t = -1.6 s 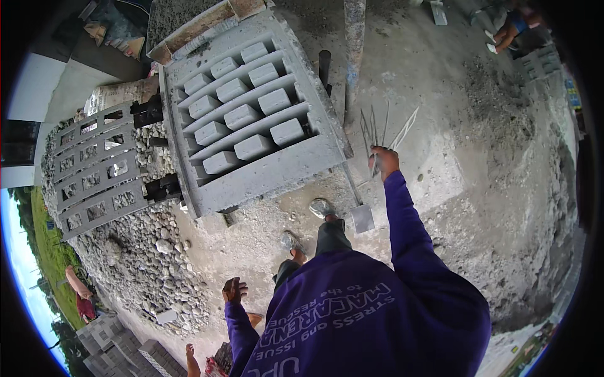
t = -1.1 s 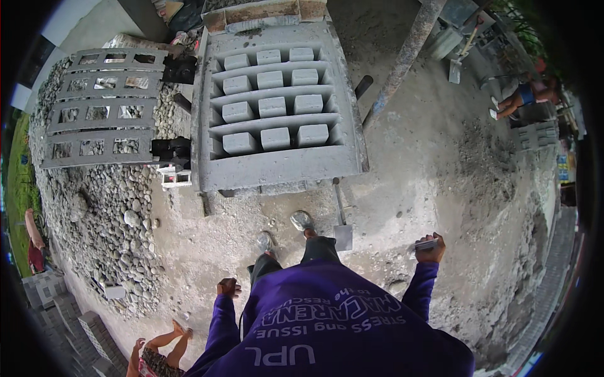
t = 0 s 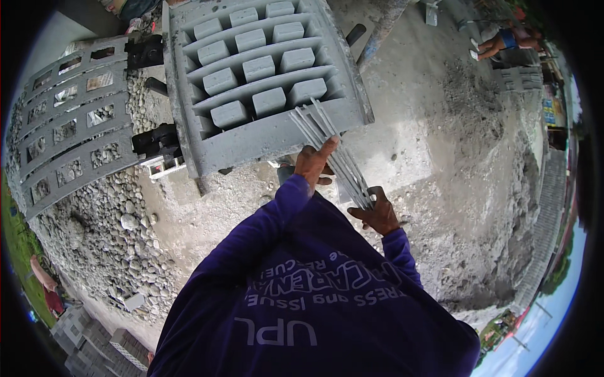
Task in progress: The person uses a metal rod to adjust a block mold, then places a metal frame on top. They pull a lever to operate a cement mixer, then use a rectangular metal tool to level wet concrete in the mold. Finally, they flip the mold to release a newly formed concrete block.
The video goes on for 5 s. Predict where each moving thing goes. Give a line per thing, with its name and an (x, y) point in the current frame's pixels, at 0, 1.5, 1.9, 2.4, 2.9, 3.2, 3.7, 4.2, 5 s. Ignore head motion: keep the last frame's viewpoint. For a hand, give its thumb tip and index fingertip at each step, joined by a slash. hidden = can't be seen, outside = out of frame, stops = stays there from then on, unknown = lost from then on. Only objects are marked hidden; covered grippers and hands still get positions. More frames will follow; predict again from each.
bunch of thin gray metal frames: (334, 154) (284, 43) (248, 21) (262, 63) (264, 79) hidden hidden hidden hidden
left hand: (337, 142)/(326, 149) (220, 189)/(227, 189) (250, 255)/(255, 254) (231, 249)/(235, 248) (230, 280)/(234, 278) (234, 281)/(238, 279) (273, 199)/(288, 197) (298, 111)/(303, 112) outside
right hand: (354, 210)/(367, 193) (284, 43)/(287, 47) (249, 22)/(247, 15) (267, 67)/(261, 58) (271, 90)/(269, 77) (270, 131)/(274, 112) (283, 226)/(276, 208) (384, 89)/(381, 85) (357, 96)/(362, 112)

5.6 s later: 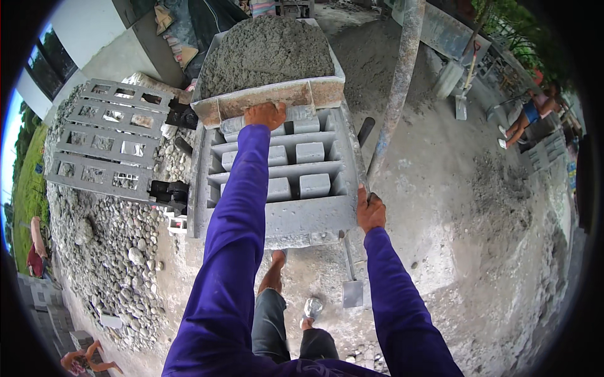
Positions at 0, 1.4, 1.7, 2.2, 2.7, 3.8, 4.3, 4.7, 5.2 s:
metal concrete feeder box with handle: (268, 64) (280, 111) stops
left hand: (280, 103)/(267, 110) (317, 129)/(318, 122) (319, 133)/(319, 127) (109, 133)/(115, 123) (204, 205)/(214, 209) (232, 174)/(224, 168) (224, 183)/(221, 180) (223, 185)/(222, 182) (212, 177)/(209, 186)
right hand: (361, 186)/(365, 200) (364, 309)/(363, 313) (359, 294)/(356, 297) (364, 281)/(361, 286) (358, 261)/(358, 265) (441, 202)/(443, 204) unknown

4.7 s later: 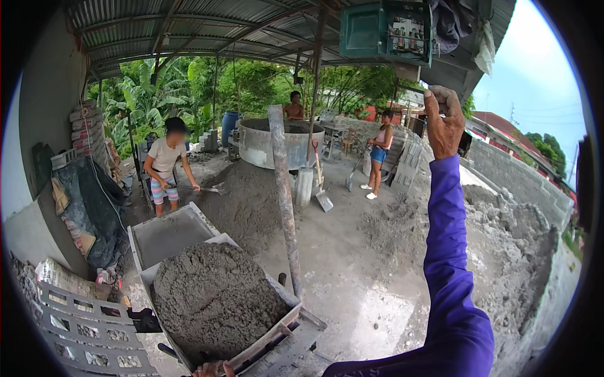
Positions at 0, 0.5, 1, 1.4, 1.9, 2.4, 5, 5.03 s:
left hand: (226, 364)/(222, 364) (222, 362)/(221, 369) (219, 362)/(221, 371) (218, 363)/(218, 369) (212, 361)/(210, 366) (211, 359)/(210, 364) (238, 363)/(228, 363) (240, 362)/(229, 363)
right hand: (428, 94)/(431, 90) (431, 58)/(446, 46) (462, 40)/(457, 42) (448, 51)/(448, 52) (429, 42)/(431, 20) (441, 46)/(435, 32) (351, 201)/(353, 185) (351, 201)/(353, 185)

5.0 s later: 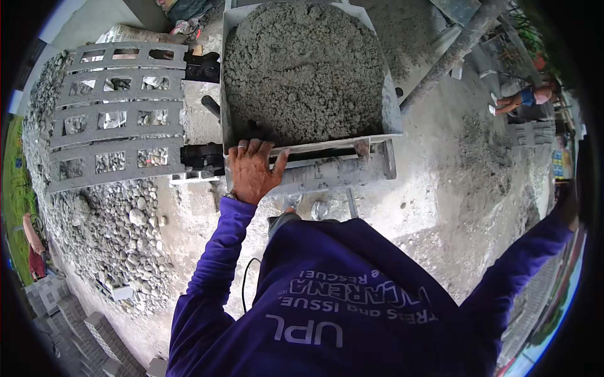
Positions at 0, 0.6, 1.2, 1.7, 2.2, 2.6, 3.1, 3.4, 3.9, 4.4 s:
metal concrete feeder box with handle: (306, 75) (302, 75) (296, 58) (296, 35) (305, 97) (297, 63) (294, 12) (296, 35) (307, 104) (295, 31)
left hand: (284, 154)/(270, 148) (283, 150)/(253, 132) (271, 99)/(247, 92) (279, 86)/(245, 82) (285, 177)/(260, 175) (276, 107)/(252, 110) (273, 43)/(246, 42) (276, 89)/(246, 82) (289, 182)/(264, 182) (276, 56)/(250, 54)
right hand: (551, 115)/(555, 104) (332, 164)/(330, 153) (327, 133)/(325, 116) (330, 111)/(327, 103) (335, 190)/(333, 179) (333, 138)/(329, 124) (319, 66)/(316, 62) (330, 119)/(328, 115) (336, 195)/(335, 186) (326, 89)/(320, 74)

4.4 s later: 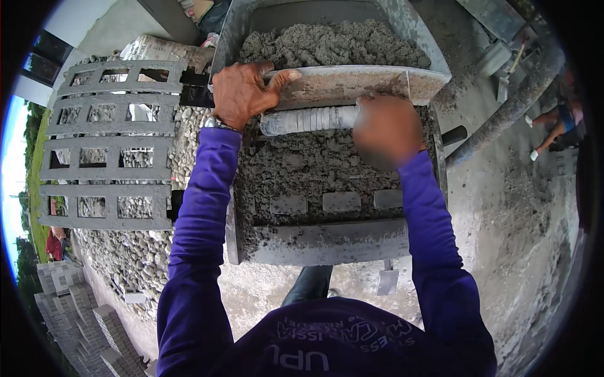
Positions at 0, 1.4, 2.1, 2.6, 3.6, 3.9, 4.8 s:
metal concrete feeder box with handle: (330, 42) (351, 168) (357, 171) (343, 157) (347, 164) (349, 162) (353, 158)
left hand: (299, 76)/(268, 72) (297, 260)/(261, 237) (284, 249)/(250, 232) (294, 260)/(262, 244) (292, 242)/(258, 215) (287, 247)/(254, 227) (286, 238)/(256, 217)
right hand: (371, 125)/(363, 103) (362, 260)/(359, 247) (353, 260)/(352, 246) (359, 276)/(357, 257) (360, 251)/(357, 234) (355, 255)/(352, 239) (354, 251)/(351, 237)

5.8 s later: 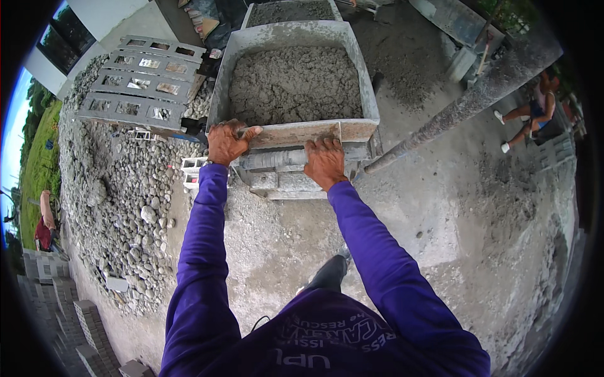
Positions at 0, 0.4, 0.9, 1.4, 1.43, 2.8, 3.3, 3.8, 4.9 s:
metal concrete feeder box with handle: (294, 85) (291, 86) (289, 28) (290, 106) (289, 108) (290, 102) (290, 72) (291, 39) (293, 24)
left hand: (261, 131)/(242, 128) (262, 141)/(243, 143) (270, 42)/(253, 48) (266, 140)/(249, 141) (266, 147)/(248, 147) (264, 155)/(247, 151) (263, 110)/(246, 114) (269, 69)/(251, 74) (274, 43)/(256, 49)
right hand: (312, 164)/(311, 148) (315, 175)/(314, 162) (313, 70)/(310, 65) (322, 171)/(319, 160) (321, 178)/(318, 168) (318, 191)/(313, 175) (315, 141)/(312, 129) (315, 97)/(313, 92) (313, 67)/(311, 62)

